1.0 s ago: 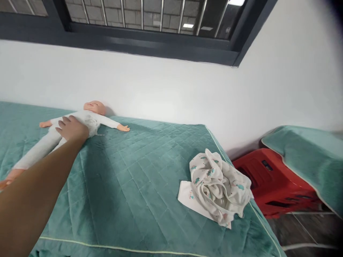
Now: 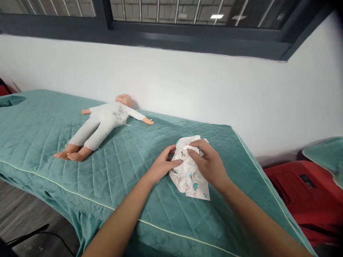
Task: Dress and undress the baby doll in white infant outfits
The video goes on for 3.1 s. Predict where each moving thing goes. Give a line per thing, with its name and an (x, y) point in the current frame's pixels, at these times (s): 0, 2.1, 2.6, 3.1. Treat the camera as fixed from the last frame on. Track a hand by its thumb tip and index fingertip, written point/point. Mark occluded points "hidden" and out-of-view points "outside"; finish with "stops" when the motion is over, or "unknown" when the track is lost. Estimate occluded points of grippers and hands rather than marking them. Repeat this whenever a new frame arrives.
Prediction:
white printed infant wrap shirt: (192, 180) (181, 164) stops
crumpled white printed infant pants: (186, 157) (285, 189) (262, 190) (259, 177)
left hand: (183, 161)/(181, 146) (155, 141)/(158, 140) (157, 141)/(160, 141) (158, 142)/(160, 142)
right hand: (191, 149)/(189, 149) (295, 181)/(292, 169) (234, 189)/(236, 174) (238, 175)/(238, 162)

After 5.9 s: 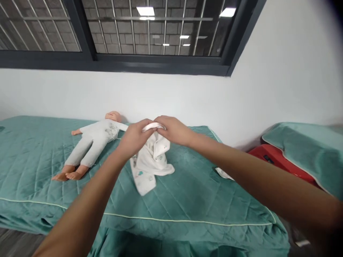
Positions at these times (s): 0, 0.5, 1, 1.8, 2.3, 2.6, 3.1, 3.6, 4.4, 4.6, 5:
white printed infant wrap shirt: (151, 157) (157, 138) (166, 165) (163, 166) (163, 152) (162, 152) (161, 154) (159, 155) (160, 155) (160, 154) (162, 151)
left hand: (156, 129)/(157, 129) (119, 126)/(121, 124) (138, 142)/(139, 139) (152, 147)/(150, 143) (155, 141)/(150, 135) (155, 140)/(149, 136) (154, 140)/(148, 136) (153, 140)/(148, 138) (153, 140)/(148, 139) (155, 144)/(149, 140) (152, 160)/(155, 153)
right hand: (157, 128)/(152, 126) (194, 123)/(186, 126) (197, 144)/(191, 139) (170, 150)/(172, 142) (169, 142)/(172, 134) (166, 141)/(170, 135) (165, 142)/(163, 138) (158, 140)/(163, 135) (158, 142)/(159, 138) (158, 145)/(162, 139) (168, 159)/(168, 160)

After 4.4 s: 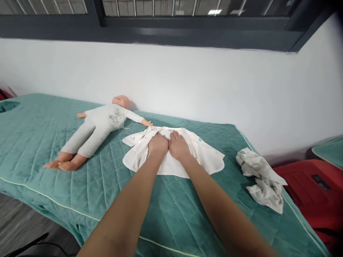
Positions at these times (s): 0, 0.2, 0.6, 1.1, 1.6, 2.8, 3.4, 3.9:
white printed infant wrap shirt: (170, 154) (171, 154) (174, 152) (170, 151) (171, 152) (181, 151) (175, 153) (178, 152)
left hand: (164, 136)/(158, 133) (166, 141)/(160, 135) (160, 162)/(165, 152) (127, 142)/(130, 138) (122, 128)/(121, 128) (161, 167)/(160, 168) (135, 154)/(135, 152) (149, 161)/(152, 160)
right hand: (170, 139)/(171, 133) (170, 142)/(175, 135) (180, 164)/(181, 164) (180, 170)/(185, 178) (152, 132)/(157, 129) (168, 130)/(166, 127) (157, 129)/(158, 123) (155, 138)/(153, 132)

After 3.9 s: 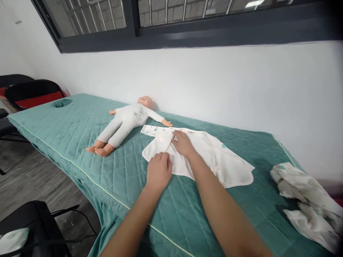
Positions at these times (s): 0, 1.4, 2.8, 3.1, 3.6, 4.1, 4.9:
white printed infant wrap shirt: (197, 156) (197, 158) (195, 161) (195, 161) (192, 158) (191, 155) (190, 155)
left hand: (167, 160)/(170, 159) (178, 165)/(174, 173) (206, 142)/(207, 140) (209, 143)/(208, 136) (214, 153)/(212, 146) (222, 164)/(217, 154) (218, 162)/(213, 152)
right hand: (174, 139)/(173, 133) (243, 151)/(246, 154) (253, 145)/(258, 147) (254, 147)/(259, 148) (219, 149)/(217, 145) (236, 146)/(235, 146) (233, 149)/(234, 147)

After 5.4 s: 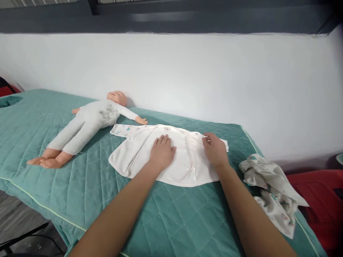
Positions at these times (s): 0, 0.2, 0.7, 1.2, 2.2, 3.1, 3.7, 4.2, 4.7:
baby doll with white cloth body: (99, 114) (99, 114) (99, 114) (99, 114) (99, 114) (99, 114) (97, 106) (160, 130) (176, 137)
white printed infant wrap shirt: (169, 157) (168, 157) (167, 157) (165, 156) (166, 157) (162, 153) stops
left hand: (174, 147)/(170, 140) (160, 139)/(155, 133) (158, 138)/(153, 126) (158, 133)/(152, 126) (160, 136)/(155, 130) (80, 110)/(79, 107) (72, 104)/(86, 111) (140, 129)/(149, 131) (153, 138)/(154, 137)
right hand: (205, 139)/(202, 135) (204, 140)/(200, 134) (175, 150)/(172, 140) (170, 137)/(179, 132) (171, 139)/(175, 134) (120, 102)/(127, 97) (104, 85)/(119, 87) (166, 102)/(179, 99) (182, 113)/(190, 108)

